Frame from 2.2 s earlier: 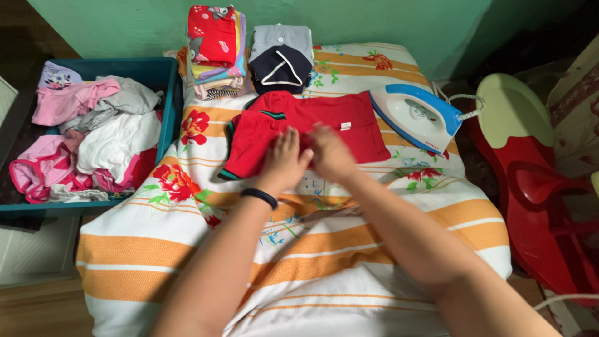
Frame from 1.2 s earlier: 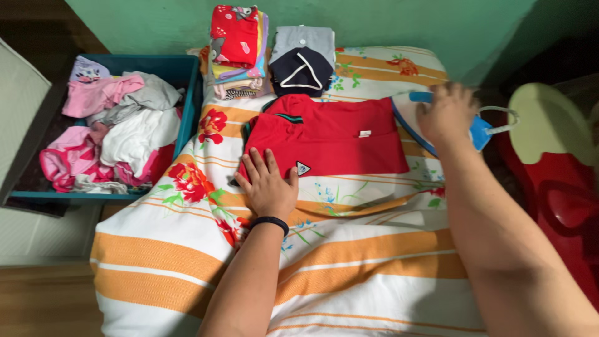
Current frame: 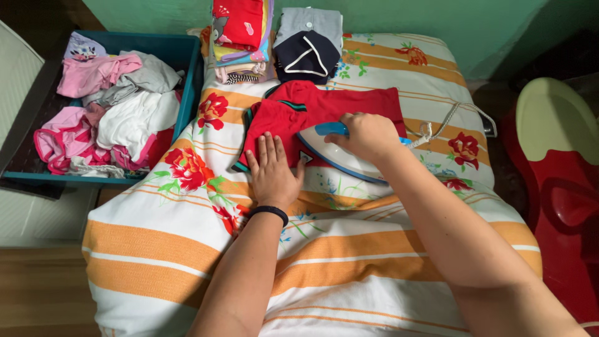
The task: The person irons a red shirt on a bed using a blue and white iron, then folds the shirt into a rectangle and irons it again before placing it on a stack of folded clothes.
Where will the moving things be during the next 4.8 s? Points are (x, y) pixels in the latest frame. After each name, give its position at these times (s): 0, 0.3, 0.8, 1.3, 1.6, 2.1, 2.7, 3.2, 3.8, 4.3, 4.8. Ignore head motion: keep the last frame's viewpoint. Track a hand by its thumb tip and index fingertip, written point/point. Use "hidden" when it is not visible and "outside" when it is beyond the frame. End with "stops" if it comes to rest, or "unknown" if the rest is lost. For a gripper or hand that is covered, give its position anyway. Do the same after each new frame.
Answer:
red polo shirt: (316, 117) (317, 117) (315, 119) (314, 120) (312, 120) (321, 127) (313, 130) (339, 117) (321, 135) (331, 133) (336, 130)
blue and white iron: (351, 150) (348, 151) (365, 148) (367, 144) (363, 145) (396, 151) (374, 154) (300, 148) (393, 146) (432, 135) (429, 134)
left hand: (302, 160)/(275, 136) (302, 159)/(275, 136) (302, 162)/(283, 136) (302, 162)/(282, 137) (301, 163)/(281, 138) (301, 164)/(281, 139) (262, 159)/(237, 146) (252, 171)/(237, 162) (253, 172)/(239, 161) (251, 159)/(242, 145) (263, 124)/(277, 137)
right hand: (325, 141)/(348, 129) (319, 140)/(347, 136) (339, 141)/(369, 134) (339, 131)/(372, 131) (333, 133)/(363, 132) (374, 149)/(397, 139) (349, 141)/(379, 137) (277, 150)/(306, 136) (368, 133)/(398, 131) (407, 105)/(431, 98) (297, 122)/(305, 117)

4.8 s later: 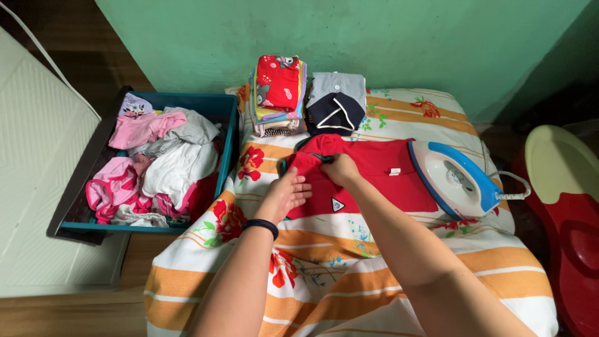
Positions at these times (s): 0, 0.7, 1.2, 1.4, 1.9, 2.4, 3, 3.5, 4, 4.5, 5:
red polo shirt: (360, 173) (353, 172) (354, 174) (350, 178) (356, 180) (341, 181) (348, 177) (350, 179) stops
blue and white iron: (455, 179) (455, 179) (455, 179) (455, 179) (455, 181) (393, 164) (410, 154) (412, 148) (449, 154) (457, 146) (457, 146)
left hand: (293, 169)/(305, 180) (288, 184)/(278, 177) (319, 200)/(308, 176) (305, 184)/(294, 171) (292, 162)/(285, 157) (281, 152)/(277, 157) (301, 154)/(284, 156) (283, 149)/(278, 161) (284, 153)/(278, 159) (301, 160)/(291, 149) (306, 155)/(289, 158)
right hand: (323, 165)/(330, 161) (332, 210)/(329, 203) (328, 213)/(327, 191) (395, 174)/(402, 166) (441, 152)/(460, 161) (367, 157)/(395, 153) (390, 147)/(416, 143) (386, 133)/(414, 137) (430, 134)/(457, 139) (429, 124)/(430, 121) (412, 160)/(410, 154)

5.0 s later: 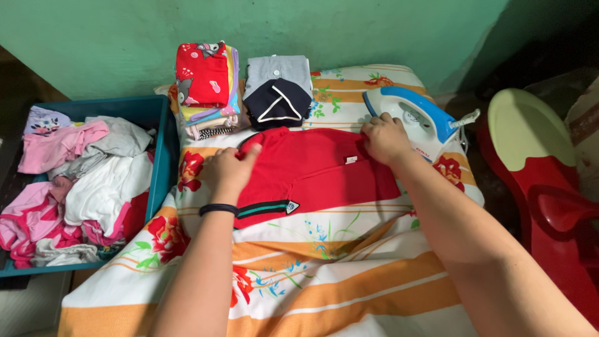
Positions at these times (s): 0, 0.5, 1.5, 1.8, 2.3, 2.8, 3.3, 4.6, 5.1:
red polo shirt: (311, 170) (306, 178) (305, 185) (307, 187) (306, 188) (299, 188) (308, 186) (309, 188) (316, 186)
left hand: (254, 151)/(237, 156) (230, 154)/(226, 150) (220, 178)/(210, 179) (292, 189)/(291, 180) (266, 184)/(244, 167) (240, 157)/(245, 161) (248, 176)/(238, 169) (272, 193)/(250, 174) (309, 192)/(298, 172)
right hand: (369, 139)/(367, 133) (381, 157)/(374, 151) (391, 155)/(387, 150) (317, 185)/(311, 176) (353, 170)/(370, 150) (293, 182)/(295, 170) (291, 173)/(299, 159) (340, 174)/(351, 153) (378, 154)/(385, 154)

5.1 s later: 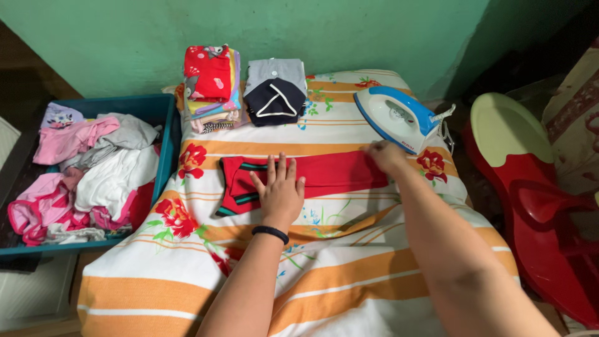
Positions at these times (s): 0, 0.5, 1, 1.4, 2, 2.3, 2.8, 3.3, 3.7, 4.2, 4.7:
red polo shirt: (309, 175) (308, 173) (308, 172) (306, 172) (306, 172) (305, 173) (303, 172) (302, 173) (296, 173) (279, 174) (278, 173)
left hand: (302, 177)/(291, 159) (310, 183)/(297, 161) (332, 184)/(327, 162) (334, 185)/(331, 163) (334, 184)/(332, 163) (336, 185)/(336, 164) (335, 186)/(333, 163) (339, 190)/(330, 164) (332, 175)/(325, 164) (280, 146)/(289, 154) (300, 175)/(288, 181)
right hand: (366, 148)/(372, 149) (362, 144)/(376, 149) (374, 163)/(387, 171) (376, 162)/(380, 163) (373, 144)/(386, 134) (380, 136)/(384, 133) (373, 153)/(379, 139) (356, 156)/(367, 140) (357, 154)/(367, 153) (296, 166)/(304, 151) (317, 151)/(313, 146)

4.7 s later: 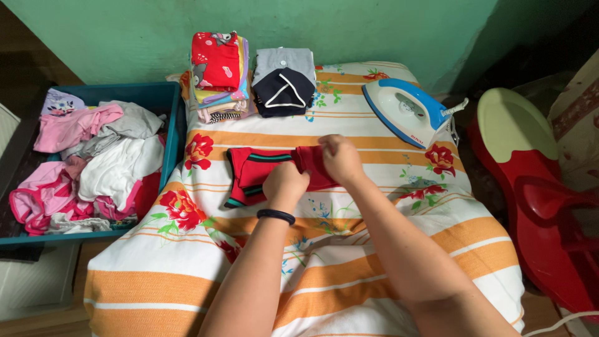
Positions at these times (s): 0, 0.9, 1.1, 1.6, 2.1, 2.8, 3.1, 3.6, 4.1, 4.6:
blue and white iron: (406, 110) (406, 110) (406, 110) (405, 116) (392, 130) (332, 164) (331, 164) (331, 164) (337, 169) (336, 172)
left hand: (309, 171)/(296, 177) (332, 178)/(322, 155) (345, 183)/(322, 154) (355, 166)/(342, 144) (348, 167)/(331, 142) (309, 174)/(295, 150) (310, 174)/(295, 149) (313, 172)/(303, 149) (314, 170)/(305, 149) (315, 173)/(300, 147)
right hand: (327, 147)/(322, 141) (356, 173)/(351, 168) (389, 111)/(393, 103) (405, 102)/(422, 90) (384, 113)/(399, 104) (327, 140)/(327, 120) (326, 138)/(331, 122) (325, 136)/(330, 121) (328, 143)/(335, 127) (329, 147)/(337, 131)

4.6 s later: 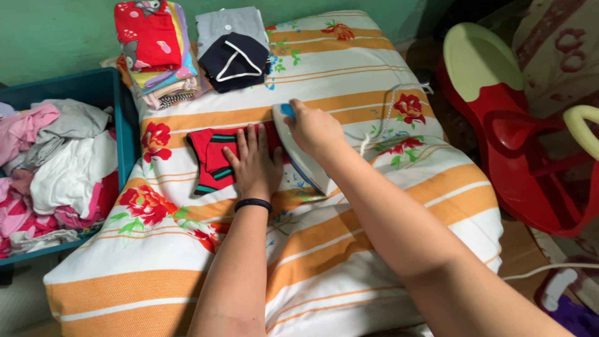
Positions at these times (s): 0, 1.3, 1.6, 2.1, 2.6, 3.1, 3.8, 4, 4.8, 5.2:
red polo shirt: (241, 154) (252, 151) (254, 149) (252, 151) (227, 148) (219, 155) (220, 173) (215, 177) (196, 165) (196, 165)
blue and white iron: (302, 145) (319, 126) (330, 124) (340, 122) (341, 120) (342, 120) (245, 153) (243, 154) (234, 168) (227, 178)
left hand: (279, 150)/(258, 125) (277, 153)/(260, 126) (301, 156)/(293, 124) (316, 145)/(299, 128) (218, 136)/(230, 124) (188, 175)/(202, 153) (204, 168)/(209, 168) (205, 176)/(210, 179) (152, 195)/(158, 201) (151, 155)/(152, 159)
right hand: (287, 121)/(293, 102) (304, 102)/(312, 85) (313, 97)/(321, 80) (321, 97)/(329, 81) (321, 95)/(329, 79) (321, 96)/(330, 84) (208, 141)/(230, 130) (211, 145)/(233, 134) (207, 179)/(222, 157) (197, 188)/(223, 166)

